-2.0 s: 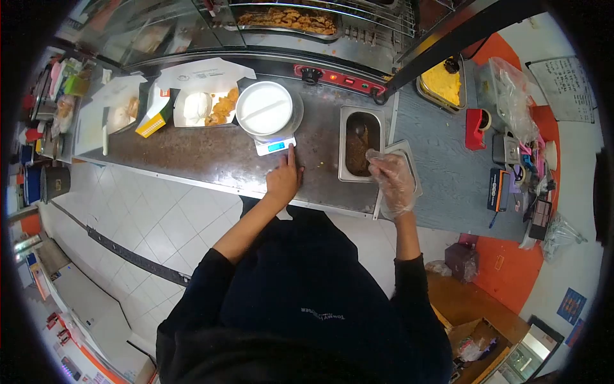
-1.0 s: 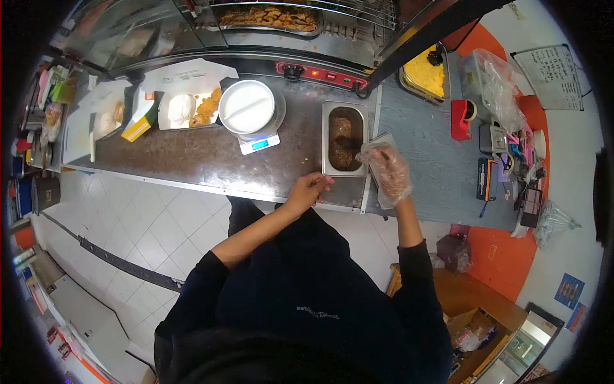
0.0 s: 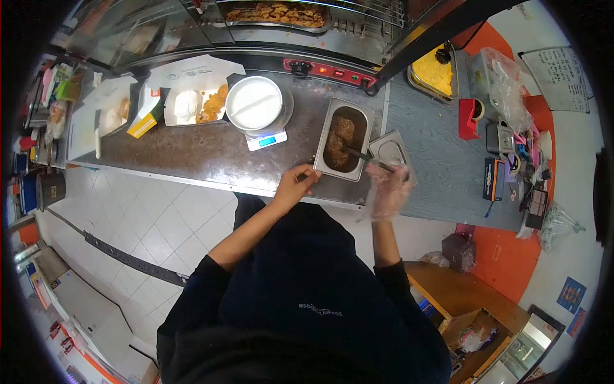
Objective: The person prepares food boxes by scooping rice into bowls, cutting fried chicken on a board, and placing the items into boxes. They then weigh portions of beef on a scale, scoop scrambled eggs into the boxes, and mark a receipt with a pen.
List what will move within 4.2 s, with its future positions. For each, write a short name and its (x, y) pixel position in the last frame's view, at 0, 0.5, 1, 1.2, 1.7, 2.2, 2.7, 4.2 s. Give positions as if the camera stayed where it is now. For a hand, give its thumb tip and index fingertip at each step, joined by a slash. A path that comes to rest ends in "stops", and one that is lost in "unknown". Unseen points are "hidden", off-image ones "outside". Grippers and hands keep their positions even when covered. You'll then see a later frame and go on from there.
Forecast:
black serving spoon: (365, 157) (349, 148) (364, 131) (352, 112) (266, 108) (274, 112) (257, 120) (341, 143)
steel pan of beef: (343, 140) (323, 135) (315, 133) stops
left hand: (320, 174)/(318, 177) (306, 173)/(302, 180) (277, 156)/(270, 150) (256, 140)/(244, 126) (231, 137)/(220, 120) (230, 136)/(226, 118) (231, 137)/(224, 121) (297, 170)/(298, 169)
right hand: (402, 170)/(394, 169) (385, 167)/(375, 163) (403, 161)/(394, 157) (399, 137)/(387, 133) (298, 99)/(294, 98) (283, 125)/(284, 120) (268, 137)/(260, 128) (376, 159)/(374, 155)

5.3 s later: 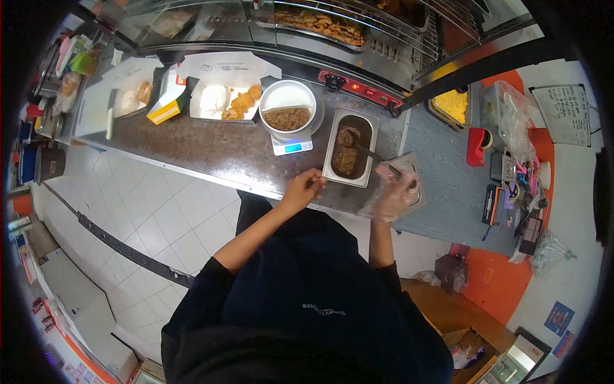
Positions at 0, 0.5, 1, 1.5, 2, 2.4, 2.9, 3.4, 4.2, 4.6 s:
black serving spoon: (366, 152) (366, 149) (381, 143) (310, 125) (346, 160) (346, 160) (346, 160) (332, 183) hidden hidden
steel pan of beef: (351, 147) (351, 147) (351, 147) (351, 147) (351, 147) (351, 147) (351, 147) (357, 150) (396, 81) (392, 78)
steel pan lid: (409, 180) (409, 180) (409, 180) (409, 180) (409, 180) (403, 181) (364, 153) (361, 141) (401, 71) (396, 64)
left hand: (323, 180)/(323, 179) (323, 181)/(323, 181) (322, 181)/(322, 181) (320, 182)/(320, 180) (319, 173)/(321, 175) (320, 174)/(322, 175) (318, 172)/(323, 171) (336, 164)/(331, 152) (385, 84)/(384, 79) (389, 65)/(389, 70)
right hand: (403, 174)/(401, 170) (407, 170)/(404, 166) (419, 174)/(413, 171) (334, 149)/(340, 142) (383, 190)/(386, 177) (407, 190)/(409, 191) (364, 160)/(376, 162) (362, 166)/(369, 159) (414, 96)/(433, 83) (416, 88)/(422, 80)

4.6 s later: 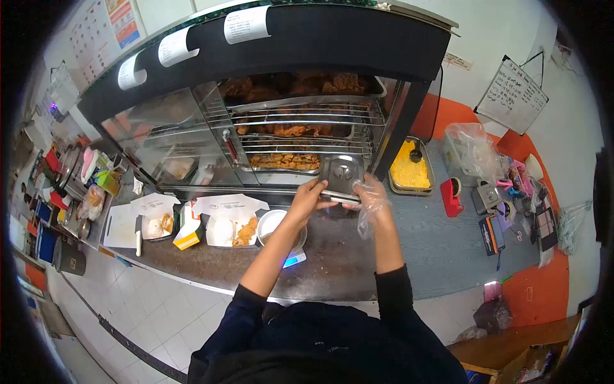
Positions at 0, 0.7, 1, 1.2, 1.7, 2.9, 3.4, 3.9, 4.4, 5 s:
steel pan of beef: (341, 185) (343, 159) stops
steel pan lid: (342, 173) (341, 153) (341, 153) (341, 153) (341, 153) hidden hidden hidden hidden hidden
white divided paper bowl: (273, 227) (273, 227) (276, 230) (277, 229) (340, 232) (430, 247) stops
small yellow and white carton: (188, 228) (188, 228) (188, 228) (188, 228) (188, 228) (188, 234) (98, 214) stops
left hand: (326, 181)/(331, 182) (295, 207)/(294, 199) (254, 253)/(255, 250) (261, 242)/(262, 239) (281, 264)/(278, 257) (176, 246)/(178, 241) (89, 224)/(93, 222) (100, 212)/(98, 212) (131, 206)/(126, 194) (142, 173)/(136, 161)
right hand: (352, 187)/(361, 177) (333, 188)/(336, 183) (293, 233)/(296, 233) (292, 225)/(293, 228) (357, 240)/(358, 241) (215, 242)/(217, 261) (239, 239)/(238, 243) (192, 233)/(201, 242) (123, 220)/(130, 213) (123, 140)/(130, 133)

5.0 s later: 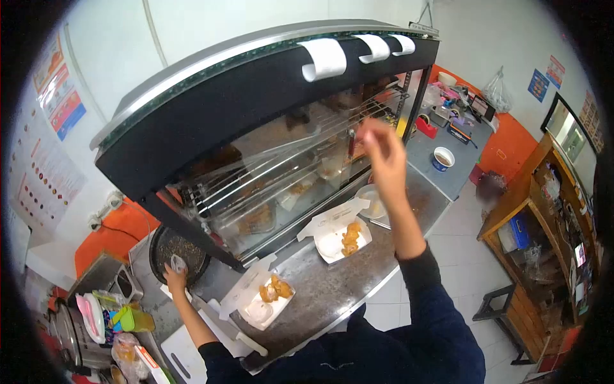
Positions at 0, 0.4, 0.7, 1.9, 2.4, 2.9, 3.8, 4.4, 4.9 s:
meal box with rice and chicken: (341, 236) (341, 236) (341, 236) (484, 214) (460, 183) (449, 170) stops
meal box with rice and chicken: (263, 298) (263, 298) (263, 298) (423, 192) (422, 165) (439, 143) stops
printed paper receipt: (323, 59) (250, 213) (265, 328) (404, 223) (407, 187) (435, 149) (445, 110) (433, 108) (426, 110)
left hand: (185, 271)/(165, 265) (243, 293)/(250, 271) (252, 319)/(251, 314) (413, 193)/(401, 207) (411, 167)/(406, 177) (439, 132)/(437, 140) (446, 96)/(444, 93) (429, 96)/(427, 91) (424, 99)/(422, 95)
right hand: (364, 133)/(364, 125) (287, 234)/(287, 223) (353, 257)/(355, 255) (500, 212)/(496, 215) (472, 173)/(468, 177) (459, 157)/(456, 162) (435, 104)/(433, 105) (395, 110)/(391, 106) (399, 121)/(392, 119)

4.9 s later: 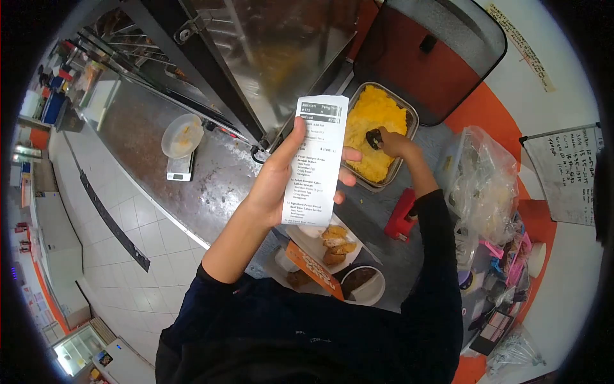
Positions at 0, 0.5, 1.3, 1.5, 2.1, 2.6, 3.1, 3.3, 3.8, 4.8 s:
printed paper receipt: (315, 160) (322, 178) (321, 174) (318, 175) (313, 169) (319, 170) (325, 171) (322, 171) (322, 171) (291, 171)
short black scoop spoon: (376, 138) (372, 115) (368, 155) (383, 155) (324, 255) (367, 137) (339, 149) (352, 151) (342, 148) (321, 317)
left hand: (293, 121)/(342, 124) (321, 148)/(330, 155) (319, 144)/(334, 155) (314, 146)/(330, 158) (305, 143)/(317, 153) (316, 141)/(326, 148) (322, 142)/(332, 147) (322, 140)/(333, 147) (321, 143)/(331, 149) (290, 155)/(305, 159)
right hand: (378, 144)/(382, 131) (373, 130)/(377, 119) (373, 153)/(369, 151) (390, 158)/(382, 159) (330, 266)/(333, 250) (370, 149)/(372, 135) (344, 158)/(349, 147) (357, 149)/(357, 143) (347, 159)/(352, 150) (331, 325)/(321, 314)

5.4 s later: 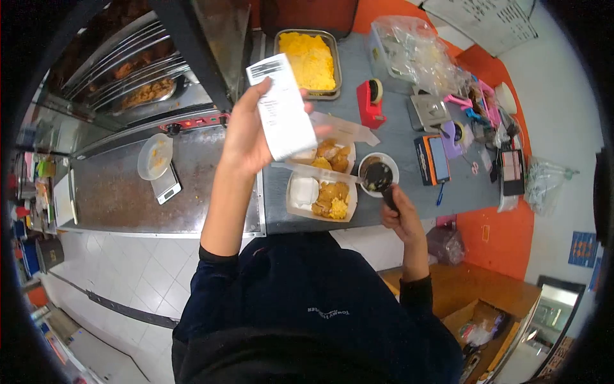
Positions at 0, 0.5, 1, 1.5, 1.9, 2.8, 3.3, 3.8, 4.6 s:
printed paper receipt: (281, 108) (302, 96) (377, 81) (462, 99) (475, 96) (452, 70) (451, 82) (354, 134) (324, 229)
short black scoop spoon: (382, 182) (328, 68) (321, 70) (314, 71) stops
small clear bag of greens: hidden hidden hidden (426, 52) (426, 52) (393, 45) (415, 43) (371, 126) (321, 141)
left hand: (268, 82)/(300, 83) (268, 58)/(317, 50) (351, 45)/(383, 46) (456, 67)/(466, 64) (472, 70)/(476, 67) (443, 60)/(444, 50) (439, 72)/(444, 59) (330, 141)/(334, 101) (289, 250)/(302, 195)
right hand: (395, 189)/(380, 186) (340, 66)/(334, 73) (424, 131)/(437, 108) (468, 146)/(480, 132) (480, 136)/(486, 126) (395, 62)/(397, 48) (417, 45)/(416, 40) (386, 115)/(375, 108) (334, 147)/(331, 139)

